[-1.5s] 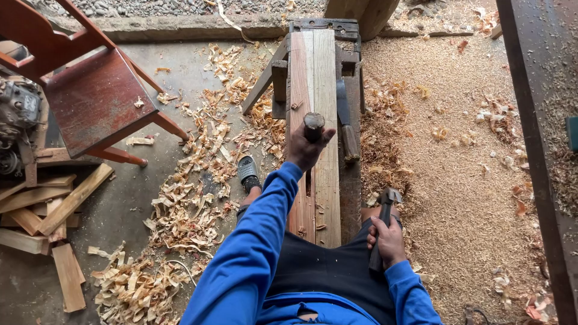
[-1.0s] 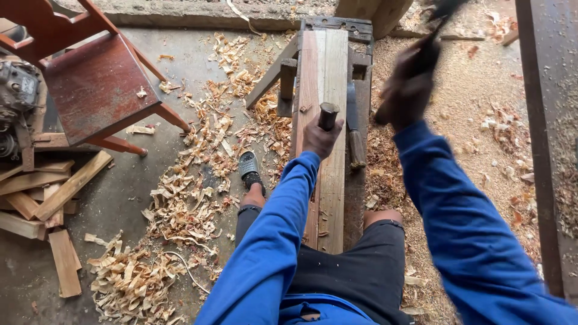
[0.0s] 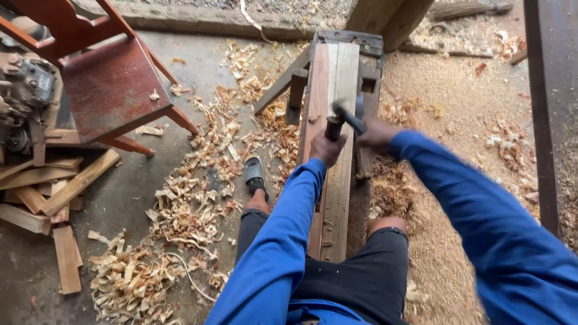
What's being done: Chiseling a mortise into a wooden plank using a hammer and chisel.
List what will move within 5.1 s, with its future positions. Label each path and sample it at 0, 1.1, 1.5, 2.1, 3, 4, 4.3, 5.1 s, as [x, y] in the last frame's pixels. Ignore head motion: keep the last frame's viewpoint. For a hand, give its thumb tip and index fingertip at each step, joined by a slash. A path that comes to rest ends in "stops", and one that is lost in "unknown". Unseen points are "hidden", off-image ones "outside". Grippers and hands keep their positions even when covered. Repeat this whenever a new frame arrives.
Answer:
claw hammer with dark handle: [359, 125] [396, 245] [400, 245] [386, 203] [378, 118] [378, 151] [426, 220] [406, 259]
chisel with round wooden handle: [331, 138] [349, 67] [318, 131] [334, 153] [338, 167] [346, 205] [338, 185] [332, 181]
left hand: [347, 139]/[338, 138] [376, 49]/[375, 29] [330, 141]/[333, 114] [352, 148]/[345, 143] [355, 152]/[349, 156] [354, 215]/[355, 209] [348, 212]/[347, 195] [353, 187]/[346, 186]
right hand: [358, 142]/[363, 138] [383, 240]/[386, 246] [387, 242]/[389, 244] [372, 206]/[374, 206] [372, 130]/[380, 124] [370, 167]/[376, 160] [406, 225]/[413, 219] [386, 263]/[393, 259]

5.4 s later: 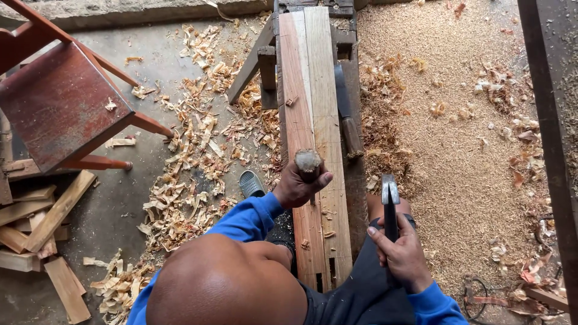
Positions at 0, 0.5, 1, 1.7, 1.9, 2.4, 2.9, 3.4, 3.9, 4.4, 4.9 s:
claw hammer with dark handle: [391, 221] [350, 190] [362, 192] [419, 212] [406, 217] [458, 134] [427, 45] [371, 157] [409, 154] [442, 133] [434, 86]
chisel with round wooden handle: [309, 173] [317, 194] [319, 195] [316, 155] [314, 156] [317, 162] [318, 152] [315, 157] [314, 155] [313, 161] [315, 153]
left hand: [330, 177]/[322, 177] [339, 188]/[336, 183] [339, 200]/[333, 197] [344, 156]/[332, 159] [333, 158]/[325, 156] [334, 158]/[331, 153] [334, 154]/[330, 147] [331, 150]/[326, 153] [334, 151]/[329, 147] [331, 157]/[327, 153] [331, 150]/[326, 142]
right hand: [372, 230]/[378, 223] [350, 210]/[360, 192] [365, 213]/[377, 202] [407, 223]/[401, 224] [396, 221]/[394, 227] [449, 166]/[436, 145] [436, 90]/[420, 73] [355, 170]/[367, 167] [397, 158]/[397, 163] [421, 155]/[414, 145] [432, 116]/[404, 120]

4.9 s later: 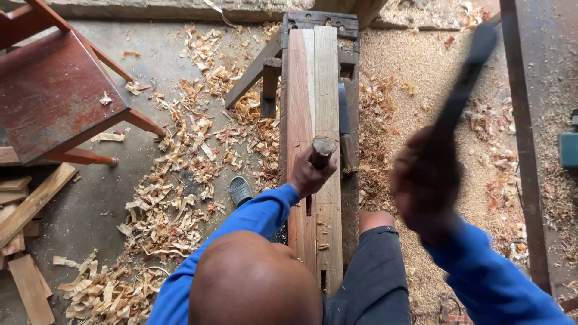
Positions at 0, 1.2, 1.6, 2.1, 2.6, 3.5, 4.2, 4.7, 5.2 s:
claw hammer with dark handle: [452, 113] [375, 58] [360, 141] [401, 202] [422, 199] [571, 240] [565, 123] [508, 66] [437, 85]
chisel with round wooden handle: [319, 162] [311, 154] [316, 176] [320, 166] [325, 182] [327, 180] [322, 163] [319, 158] [321, 156]
left hand: [335, 161]/[331, 153] [325, 147]/[320, 150] [330, 180]/[329, 175] [337, 165]/[332, 163] [343, 179]/[337, 170] [342, 180]/[340, 173] [337, 159]/[333, 153] stops
right hand: [448, 141]/[419, 142] [363, 64]/[366, 80] [350, 148]/[358, 155] [394, 201]/[387, 212] [417, 208]/[402, 208] outside/[554, 206] [499, 153]/[466, 153] [479, 66]/[466, 72] [375, 128]/[368, 120]

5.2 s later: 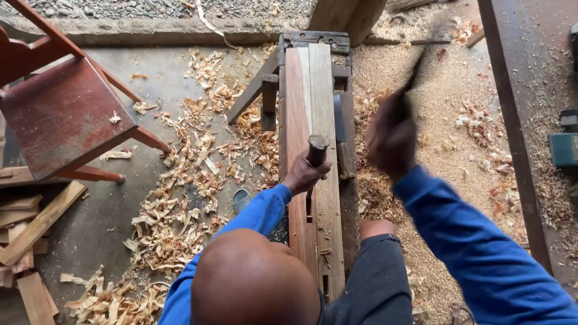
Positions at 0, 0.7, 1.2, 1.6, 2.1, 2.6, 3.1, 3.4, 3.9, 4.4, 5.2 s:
claw hammer with dark handle: [408, 90] [405, 211] [396, 209] [413, 199] [510, 212] [515, 152] [438, 183] [406, 225] [406, 244] [394, 264] [376, 266]
chisel with round wooden handle: [314, 164] [312, 182] [317, 184] [317, 185] [324, 184] [318, 172] [320, 175] [320, 175] [311, 291] [303, 186] [312, 190]
left hand: [331, 163]/[324, 160] [333, 182]/[320, 186] [338, 182]/[324, 188] [337, 184]/[323, 191] [339, 188]/[339, 180] [334, 171]/[329, 169] [308, 191]/[308, 151] [287, 186]/[287, 127] [320, 274]/[317, 275] [323, 174]/[307, 177] [333, 180]/[323, 178]
right hand: [358, 132]/[353, 126] [394, 212]/[392, 221] [384, 215]/[381, 221] [399, 214]/[393, 214] [476, 227]/[453, 204] [387, 171]/[376, 162] [416, 200]/[414, 196] [396, 229]/[390, 236] [395, 245]/[388, 251] [387, 268]/[378, 274] [367, 268]/[361, 273]

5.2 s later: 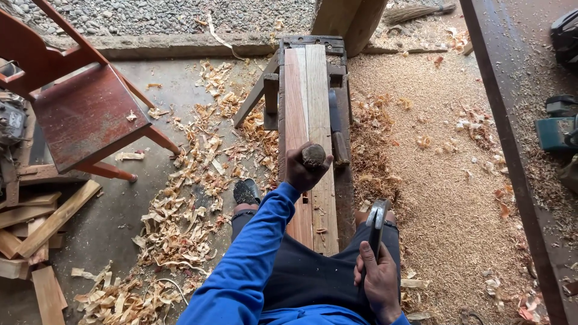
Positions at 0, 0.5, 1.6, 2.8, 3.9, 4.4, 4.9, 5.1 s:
claw hammer with dark handle: [374, 242] [388, 204] [373, 200] [375, 243] [394, 312] [382, 317] [337, 252] [358, 311]
chisel with round wooden handle: [311, 164] [311, 166] [309, 192] [316, 240] [316, 234] [315, 230] [311, 223] [315, 224]
left hand: [331, 158]/[322, 157] [329, 159]/[322, 154] [323, 180]/[318, 185] [337, 245]/[330, 242] [333, 235]/[330, 236] [332, 230]/[329, 230] [329, 229]/[327, 227] [326, 235]/[327, 229]
right hand: [365, 243]/[361, 251] [378, 226]/[374, 211] [364, 210]/[364, 218] [375, 251]/[364, 251] [355, 296]/[364, 276] [367, 321]/[377, 300] [348, 263]/[349, 248] [359, 273]/[366, 265]

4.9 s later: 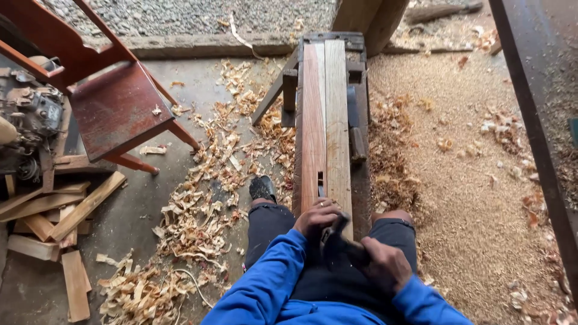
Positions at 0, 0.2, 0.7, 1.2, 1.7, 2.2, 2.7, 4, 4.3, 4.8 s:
claw hammer with dark handle: [350, 248] [371, 307] [400, 233] [388, 251] [375, 272] [343, 254] [377, 227] [407, 192] [347, 174] [391, 221]
chisel with round wooden handle: [325, 217] [328, 218] [336, 151] [333, 231] [328, 222] [326, 211] [326, 162] [323, 161] [322, 163] [325, 158]
left hand: [343, 224]/[341, 222] [340, 230]/[341, 224] [353, 146]/[345, 146] [341, 241]/[349, 234] [335, 233]/[343, 229] [333, 223]/[341, 217] [335, 162]/[332, 157] [339, 152]/[331, 149] [340, 159]/[335, 150] [340, 154]/[334, 146]
right hand: [362, 259]/[363, 245] [373, 270]/[380, 261] [387, 241]/[400, 229] [380, 262]/[387, 261] [366, 286]/[377, 269] [357, 266]/[362, 250] [367, 246]/[371, 239] [398, 208]/[388, 207] [352, 192]/[363, 182] [387, 223]/[381, 228]

